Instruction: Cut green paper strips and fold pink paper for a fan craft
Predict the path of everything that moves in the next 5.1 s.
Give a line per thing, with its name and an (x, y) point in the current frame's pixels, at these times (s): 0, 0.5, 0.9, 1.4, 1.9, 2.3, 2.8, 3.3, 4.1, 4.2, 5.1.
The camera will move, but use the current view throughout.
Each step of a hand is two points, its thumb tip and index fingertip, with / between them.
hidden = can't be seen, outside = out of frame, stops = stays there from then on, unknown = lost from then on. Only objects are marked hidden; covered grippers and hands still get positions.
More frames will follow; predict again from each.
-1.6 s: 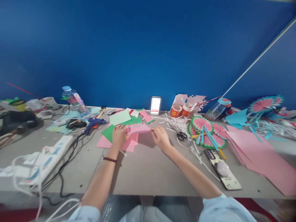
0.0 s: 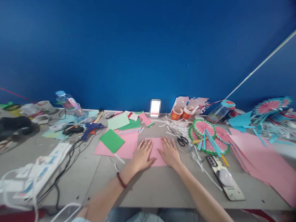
light green paper sheet: (118, 121) (118, 121) (119, 120) (121, 121) (149, 140) (152, 144) (156, 142) (159, 140) (160, 139) (160, 139) (150, 136)
dark green paper rectangle: (112, 141) (112, 141) (112, 141) (110, 139) (116, 165) (116, 165) (123, 164) (129, 189) (124, 135) (124, 136) (122, 138)
left hand: (156, 158)/(154, 143) (125, 126)/(124, 121) (127, 126)/(126, 127) (129, 124)/(130, 127) unknown
right hand: (159, 149)/(160, 139) (159, 148)/(160, 139) (160, 147)/(159, 139) (159, 147)/(159, 139) (161, 144)/(159, 146) (161, 143)/(161, 145) (166, 141)/(166, 142) (169, 140)/(168, 141) (170, 140)/(169, 141) (169, 140)/(169, 141) (177, 140)/(175, 137)

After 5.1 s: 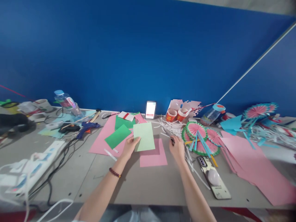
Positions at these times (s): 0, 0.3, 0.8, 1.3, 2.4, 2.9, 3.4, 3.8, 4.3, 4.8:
light green paper sheet: (144, 136) (141, 135) (141, 134) (134, 129) (136, 131) stops
black-handled scissors: (173, 141) (173, 141) (176, 137) (154, 147) (151, 149) stops
left hand: (141, 138)/(141, 139) (138, 137)/(139, 136) (138, 136)/(138, 136) (131, 132)/(131, 132) (133, 134)/(134, 134) stops
right hand: (170, 141)/(169, 138) (175, 142)/(175, 139) (177, 139)/(177, 137) (152, 150)/(151, 151) (149, 153)/(150, 156) stops

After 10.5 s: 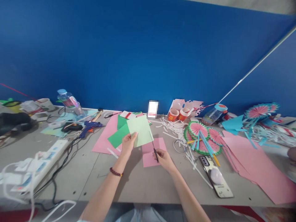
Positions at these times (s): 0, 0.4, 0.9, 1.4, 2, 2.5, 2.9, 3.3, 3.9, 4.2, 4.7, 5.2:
light green paper sheet: (139, 130) (140, 131) (142, 132) (143, 133) stops

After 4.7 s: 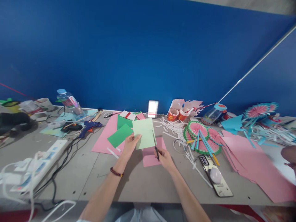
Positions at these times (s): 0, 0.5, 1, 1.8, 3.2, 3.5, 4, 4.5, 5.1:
light green paper sheet: (144, 133) (144, 134) (144, 134) (145, 135) (145, 136) (145, 136) (145, 136) (146, 137) (148, 140)

